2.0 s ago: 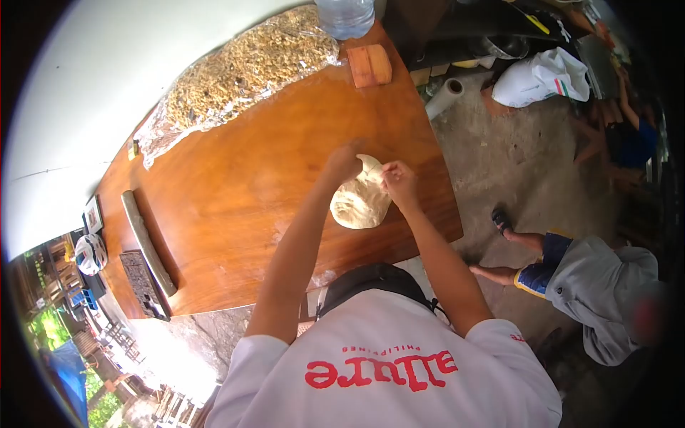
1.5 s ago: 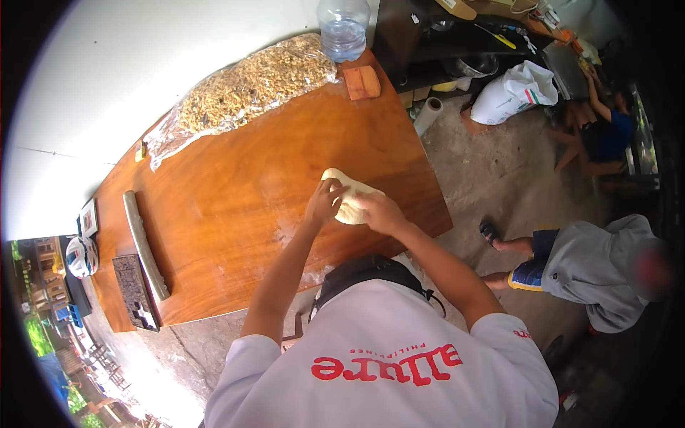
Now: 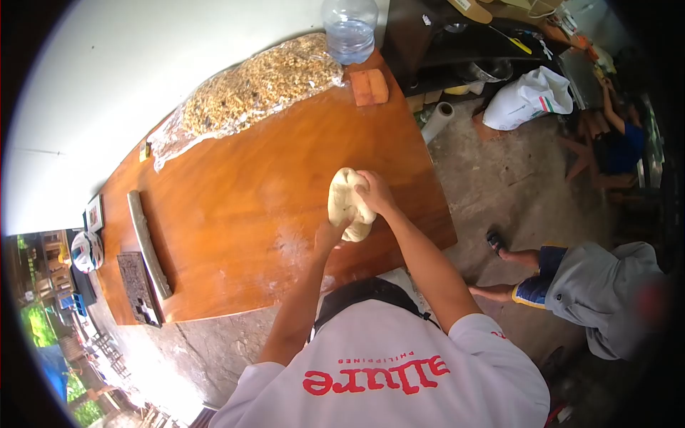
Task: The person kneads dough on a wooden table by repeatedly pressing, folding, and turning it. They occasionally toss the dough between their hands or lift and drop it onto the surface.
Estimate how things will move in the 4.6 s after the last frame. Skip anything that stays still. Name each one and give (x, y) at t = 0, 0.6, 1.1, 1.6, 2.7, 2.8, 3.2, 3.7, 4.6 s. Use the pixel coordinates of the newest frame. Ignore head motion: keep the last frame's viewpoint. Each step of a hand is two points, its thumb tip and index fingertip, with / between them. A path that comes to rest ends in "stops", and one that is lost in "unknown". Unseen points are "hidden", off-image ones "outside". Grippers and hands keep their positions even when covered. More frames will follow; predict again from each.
pale ball of dough: (350, 203) (345, 221) (349, 190) (360, 192) (339, 222) (342, 226) (338, 207) (346, 200) (339, 226)
left hand: (349, 218)/(341, 225) (332, 182)/(332, 182) (340, 162)/(337, 145) (352, 182)/(340, 170) (319, 172)/(313, 166) (329, 193)/(318, 178) (330, 192)/(322, 176) (337, 198)/(319, 181) (310, 239)/(315, 242)
right hand: (358, 186)/(360, 173) (341, 191)/(341, 186) (348, 169)/(350, 156) (383, 151)/(381, 149) (328, 174)/(328, 163) (330, 202)/(331, 185) (327, 186)/(326, 171) (373, 152)/(368, 154) (336, 247)/(347, 215)

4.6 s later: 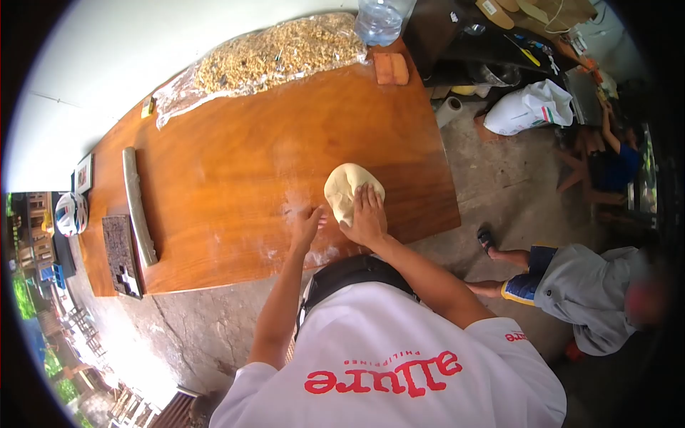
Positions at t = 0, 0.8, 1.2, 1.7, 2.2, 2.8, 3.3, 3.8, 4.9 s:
pale ball of dough: (353, 194) (353, 188) (353, 177) (354, 179) (353, 183) (352, 178) (354, 178) (355, 182) (353, 190)
left hand: (321, 205)/(325, 209) (345, 163)/(353, 188) (348, 146)/(352, 172) (339, 170)/(345, 191) (348, 182)/(352, 211) (356, 186)/(356, 212) (385, 170)/(375, 197) (334, 175)/(329, 177) (346, 167)/(338, 165)
right hand: (348, 215)/(363, 183) (356, 177)/(356, 187) (361, 161)/(354, 175) (369, 139)/(374, 147) (350, 167)/(354, 175) (342, 162)/(347, 174) (426, 173)/(428, 179) (358, 181)/(365, 190) (349, 179)/(346, 160)

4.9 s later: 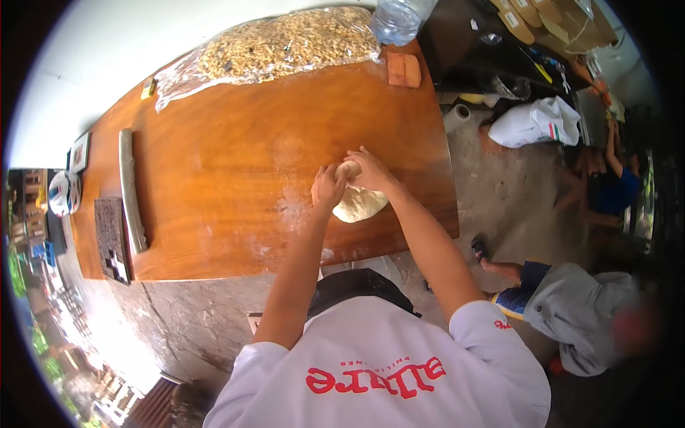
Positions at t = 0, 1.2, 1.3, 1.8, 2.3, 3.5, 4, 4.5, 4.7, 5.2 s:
pale ball of dough: (354, 193) (367, 162) (369, 165) (364, 170) (381, 179) (373, 183) (373, 188) (370, 153) (372, 165) (367, 188)
left hand: (349, 168)/(341, 165) (355, 139)/(352, 142) (358, 140)/(353, 143) (350, 172)/(333, 158) (383, 178)/(367, 175) (370, 155)/(365, 155) (367, 179)/(366, 166) (360, 124)/(354, 129) (359, 146)/(349, 155) (366, 154)/(363, 158)
right hand: (350, 181)/(350, 161) (371, 126)/(367, 133) (420, 121)/(404, 123) (412, 165)/(418, 160) (393, 168)/(398, 168) (383, 143)/(381, 141) (365, 186)/(369, 172) (372, 128)/(374, 125) (386, 122)/(384, 120) (383, 168)/(382, 164)

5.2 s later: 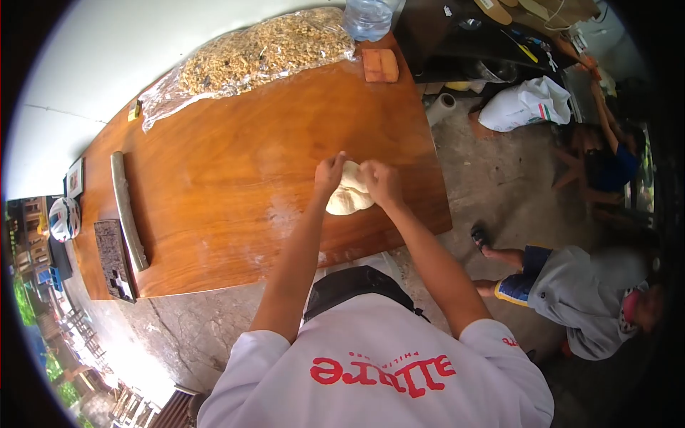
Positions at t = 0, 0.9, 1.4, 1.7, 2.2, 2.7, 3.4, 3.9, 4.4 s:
pale ball of dough: (350, 189) (351, 152) (344, 179) (340, 191) (341, 203) (349, 173) (356, 177) (347, 194) (346, 198)
left hand: (347, 155)/(344, 160) (332, 123)/(320, 114) (340, 192)/(324, 190) (330, 156)/(325, 148) (329, 179)/(324, 171) (344, 146)/(344, 131) (348, 176)/(331, 166) (327, 152)/(325, 156) (332, 161)/(328, 156)
right hand: (363, 168)/(363, 164) (345, 114)/(347, 105) (355, 159)/(356, 146) (346, 190)/(344, 177) (340, 193)/(340, 178) (350, 165)/(354, 145) (392, 158)/(391, 153) (349, 209)/(355, 186) (343, 159)/(345, 162)

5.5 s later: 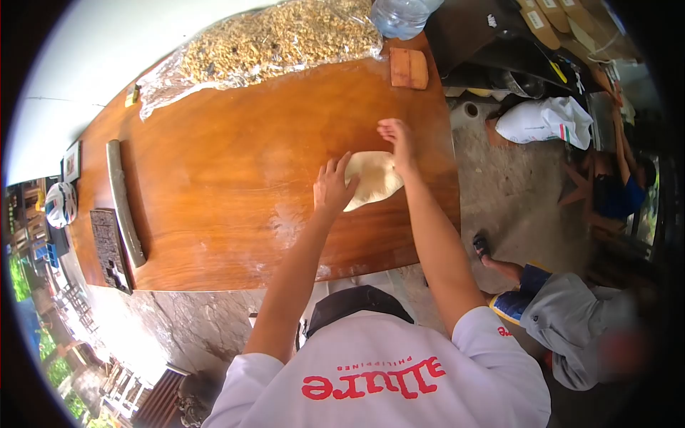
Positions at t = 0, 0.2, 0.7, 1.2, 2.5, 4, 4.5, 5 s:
pale ball of dough: (366, 180) (366, 200) (362, 213) (368, 225) (357, 220) (363, 215) (358, 220) (359, 228)
left hand: (357, 167)/(343, 153) (353, 206)/(337, 207) (345, 161)/(349, 160) (365, 217)/(367, 197) (345, 169)/(349, 167) (358, 224)/(339, 224) (340, 186)/(333, 179) (357, 207)/(356, 196)
right hand: (383, 129)/(381, 127) (396, 155)/(395, 149) (367, 177)/(371, 179) (358, 222)/(363, 201) (360, 194)/(362, 191) (375, 183)/(375, 174) (353, 205)/(359, 203) (358, 234)/(378, 212)

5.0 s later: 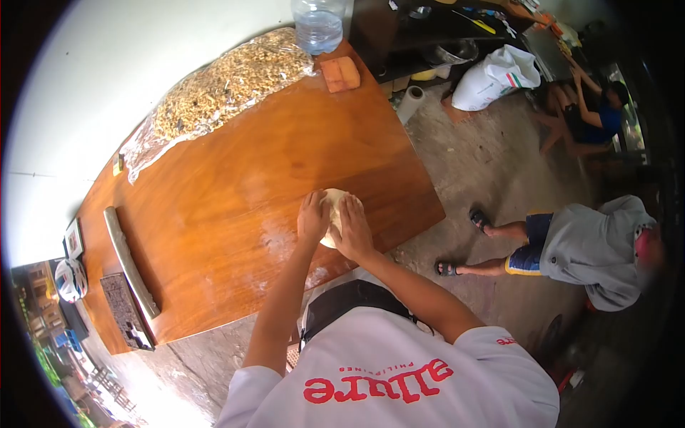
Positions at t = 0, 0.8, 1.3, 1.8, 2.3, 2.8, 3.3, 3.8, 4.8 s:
pale ball of dough: (335, 218) (332, 196) (335, 206) (334, 211) (334, 207) (337, 206) (331, 230) (315, 268) (396, 281)
left hand: (327, 201)/(324, 192) (335, 153)/(315, 133) (333, 176)/(324, 163) (328, 185)/(324, 179) (364, 216)/(336, 185) (363, 225)/(334, 194) (298, 256)/(313, 250) (287, 293)/(290, 263) (343, 266)/(312, 236)
right hand: (335, 223)/(346, 198) (317, 228)/(324, 187) (330, 236)/(335, 206) (330, 206)/(339, 205) (408, 214)/(404, 213) (382, 192)/(373, 182) (341, 230)/(336, 224) (337, 303)/(328, 297) (437, 242)/(396, 244)

